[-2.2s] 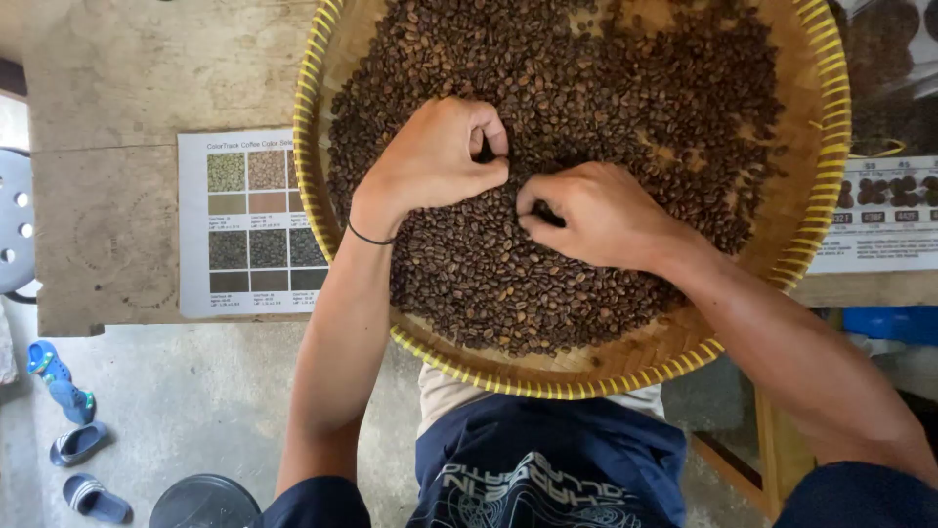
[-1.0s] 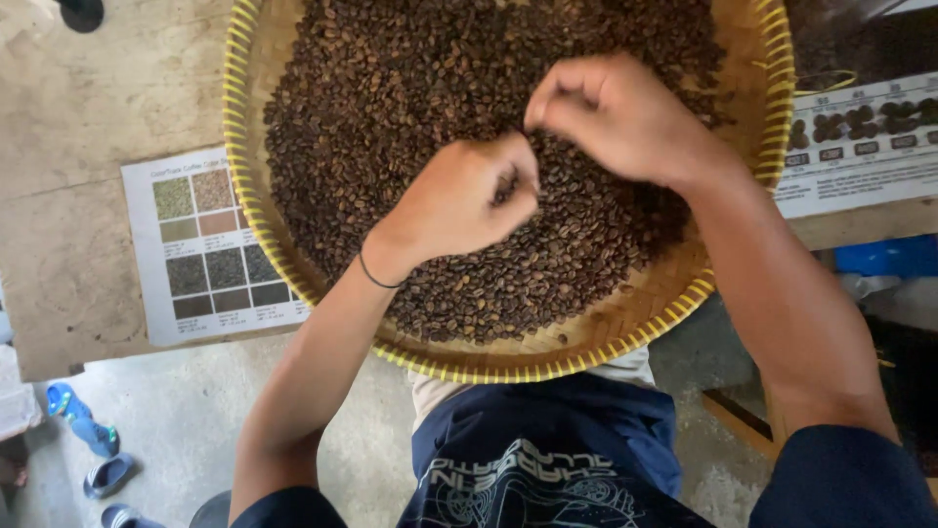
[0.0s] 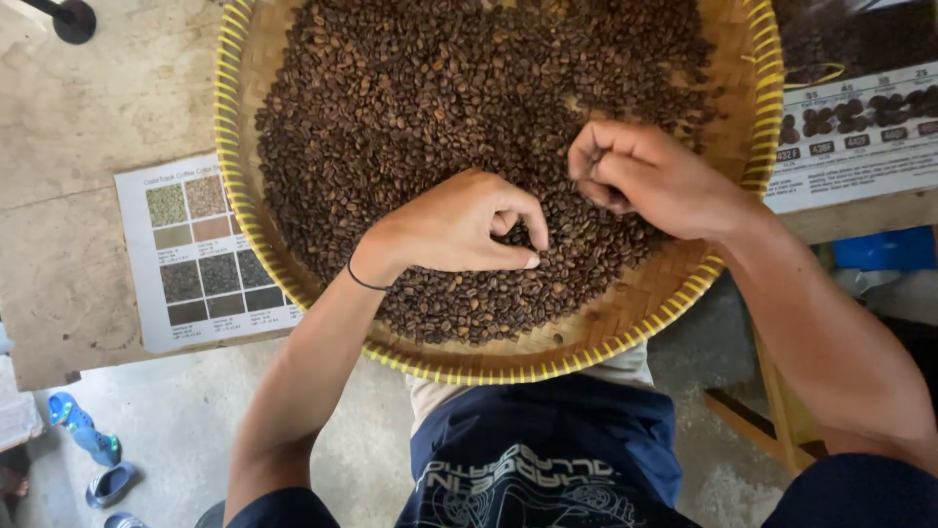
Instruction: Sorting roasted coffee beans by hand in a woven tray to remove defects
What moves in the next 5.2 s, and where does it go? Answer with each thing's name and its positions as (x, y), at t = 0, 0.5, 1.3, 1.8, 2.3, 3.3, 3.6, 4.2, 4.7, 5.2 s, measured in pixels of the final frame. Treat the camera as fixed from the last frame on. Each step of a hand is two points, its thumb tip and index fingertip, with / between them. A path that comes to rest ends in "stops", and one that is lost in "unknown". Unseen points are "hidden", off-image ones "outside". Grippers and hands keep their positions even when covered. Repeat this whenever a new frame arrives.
small handful of defective coffee beans: hidden hidden (479, 181) (498, 166) (517, 152) (474, 135) (461, 130) (445, 121) (432, 113) (455, 107)
left hand: (528, 255)/(542, 248) (524, 250)/(533, 243) (503, 145)/(510, 163) (508, 156)/(528, 165) (503, 88)/(548, 106) (426, 71)/(417, 111) (447, 77)/(463, 98) (384, 54)/(378, 94) (417, 55)/(436, 81) (393, 46)/(474, 42)
right hand: (599, 171)/(583, 188) (575, 233)/(557, 220) (581, 191)/(556, 208) (564, 249)/(553, 243) (550, 95)/(534, 102) (480, 230)/(475, 220) (483, 143)/(486, 143) (443, 230)/(432, 215) (442, 128)/(449, 119) (486, 42)/(468, 35)

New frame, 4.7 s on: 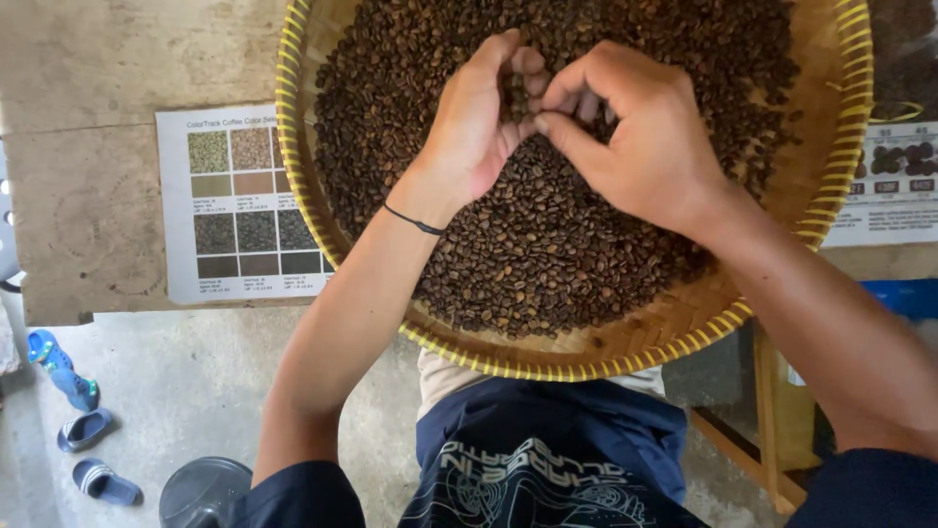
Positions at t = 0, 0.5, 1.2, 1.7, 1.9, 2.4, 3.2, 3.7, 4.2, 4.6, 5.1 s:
small handful of defective coffee beans: (514, 100) (545, 97) (635, 123) outside hidden hidden hidden hidden hidden hidden hidden
left hand: (519, 37)/(535, 67) (506, 24)/(588, 32) outside (623, 118)/(618, 76) (611, 142)/(610, 82) (582, 142)/(582, 68) (466, 70)/(443, 4) (458, 63)/outside (482, 38)/(503, 0) (511, 50)/(512, 25) outside/(474, 8)
right hand: (540, 116)/(553, 108) (608, 34)/(586, 24) (672, 69)/(653, 80) outside outside (735, 131)/(689, 134) (569, 21)/outside outside (585, 83)/(563, 91) (612, 23)/(606, 22) (539, 23)/(520, 3)

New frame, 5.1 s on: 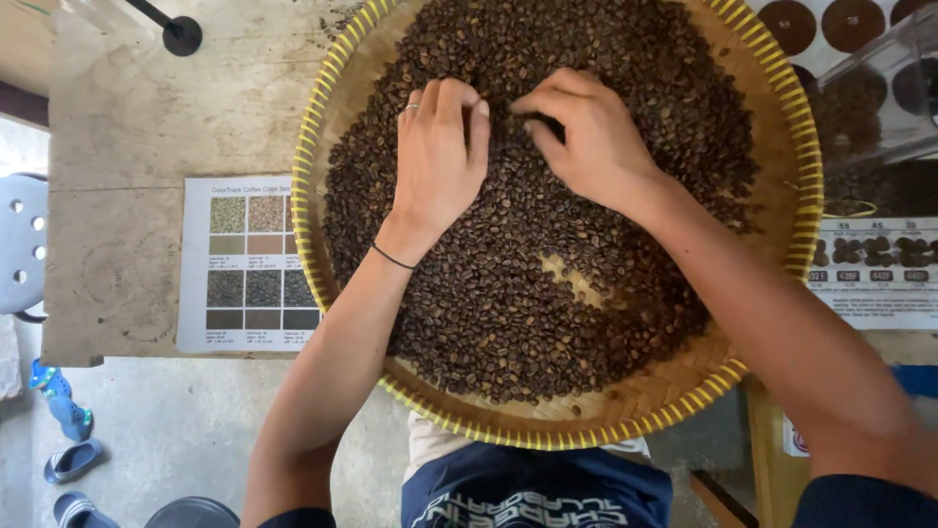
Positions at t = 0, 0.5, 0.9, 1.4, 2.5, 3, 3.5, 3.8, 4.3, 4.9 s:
left hand: (479, 104)/(472, 110) (466, 95)/(464, 103) (486, 102)/(498, 106) (472, 90)/(484, 137) (484, 186)/(489, 181) (473, 171)/(474, 159) (471, 171)/(478, 162) (493, 174)/(497, 169) (485, 168)/(490, 171) (458, 110)/(468, 135)
right hand: (529, 122)/(513, 105) (509, 136)/(506, 122) (539, 102)/(544, 102) (550, 188)/(534, 185) (554, 133)/(531, 138) (526, 185)/(510, 169) (517, 167)/(514, 167) (574, 109)/(584, 117) (545, 124)/(556, 167) (523, 174)/(522, 173)

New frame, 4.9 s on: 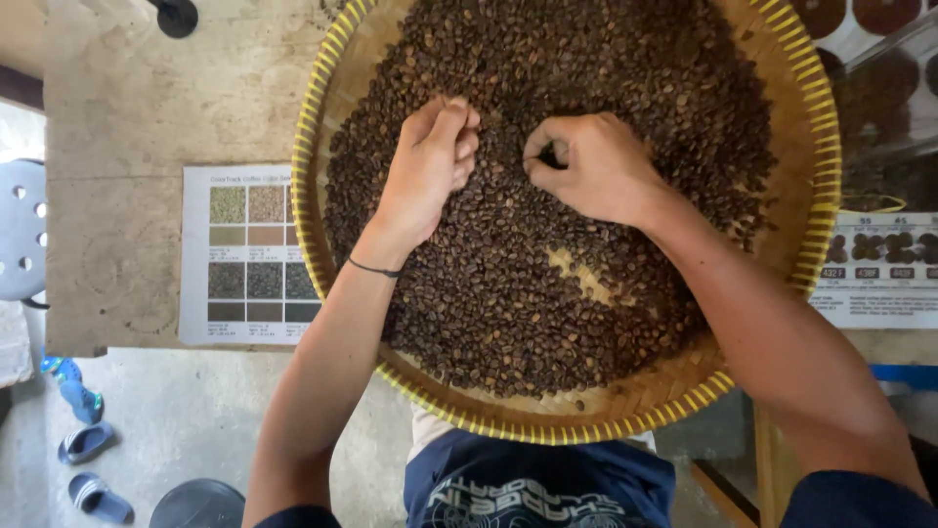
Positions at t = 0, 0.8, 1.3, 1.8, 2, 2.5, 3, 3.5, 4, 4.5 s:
left hand: (464, 100)/(474, 127) (459, 114)/(476, 119) (499, 150)/(505, 158) (488, 207)/(498, 207) (481, 169)/(492, 173) (444, 106)/(456, 131) (451, 132)/(470, 133) (495, 163)/(515, 157) (527, 177)/(539, 181) (591, 232)/(589, 230)
right hand: (531, 167)/(530, 166) (511, 207)/(505, 201) (564, 130)/(545, 151) (549, 152)/(533, 170) (541, 175)/(530, 183) (502, 203)/(494, 201) (558, 144)/(558, 140) (548, 192)/(542, 187) (586, 131)/(579, 154) (584, 91)/(612, 143)

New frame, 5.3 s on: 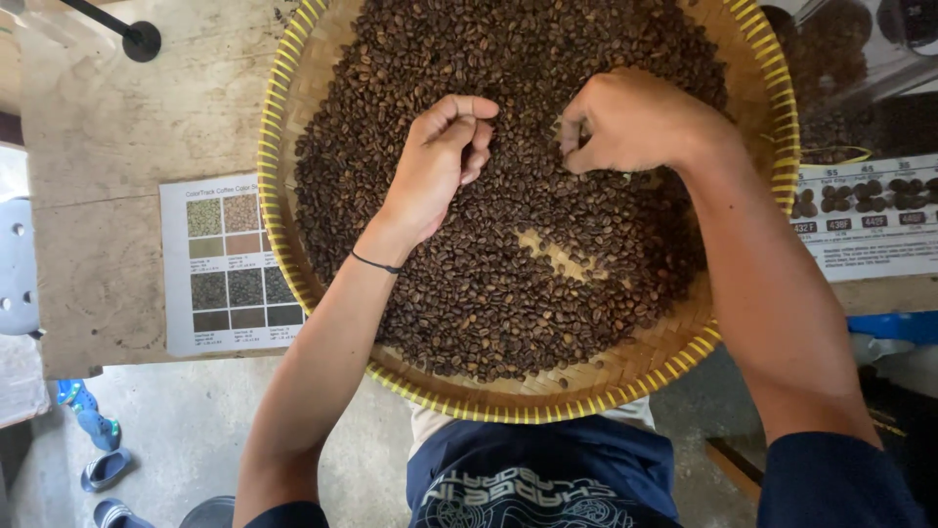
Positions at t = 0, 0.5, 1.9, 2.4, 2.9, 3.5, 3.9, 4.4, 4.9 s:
left hand: (467, 120)/(496, 116) (518, 129)/(535, 119) (559, 125)/(556, 150) (533, 98)/(547, 107) (543, 136)/(573, 135) (569, 224)/(577, 216) (575, 226)/(580, 220) (549, 143)/(552, 169) (512, 114)/(534, 115)
right hand: (570, 167)/(576, 163) (578, 74)/(573, 72) (585, 40)/(586, 74) (599, 197)/(584, 196) (600, 195)/(589, 200) (647, 155)/(628, 169) (629, 158)/(604, 181) (608, 167)/(597, 179) (538, 240)/(537, 231)

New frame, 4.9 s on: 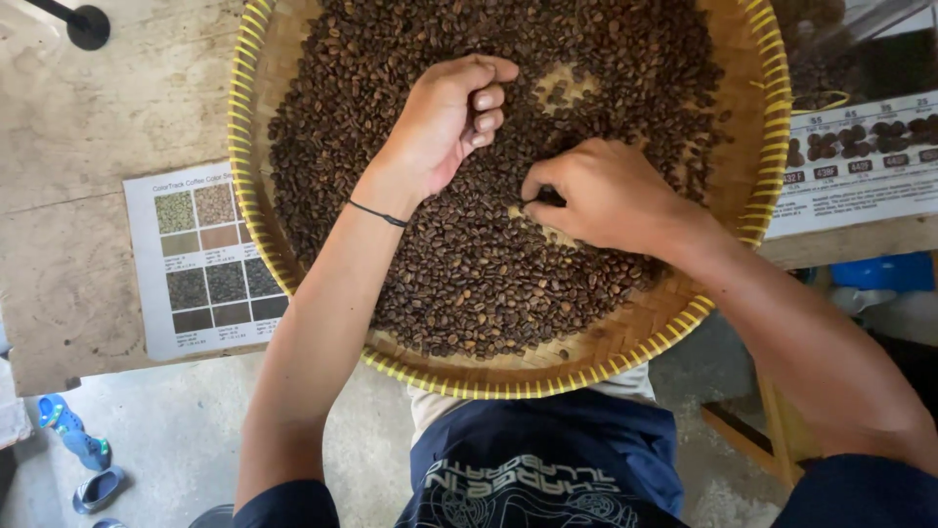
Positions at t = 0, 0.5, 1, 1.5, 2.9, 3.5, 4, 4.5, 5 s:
small handful of defective coffee beans: hidden (471, 107) (473, 106) (484, 104) (524, 99) hidden hidden hidden hidden
left hand: (491, 76)/(514, 75) (483, 78)/(508, 68) (482, 76)/(508, 69) (471, 44)/(520, 63) (485, 42)/outside (553, 94)/(541, 47) (568, 150)/(549, 67) (512, 113)/(517, 76) (493, 103)/(504, 63)
right hand: (527, 207)/(525, 199) (538, 209)/(531, 197) (533, 212)/(533, 211) (519, 117)/(520, 125) (516, 53)/(479, 52) outside outside (581, 133)/(556, 119) (479, 288)/(460, 267)

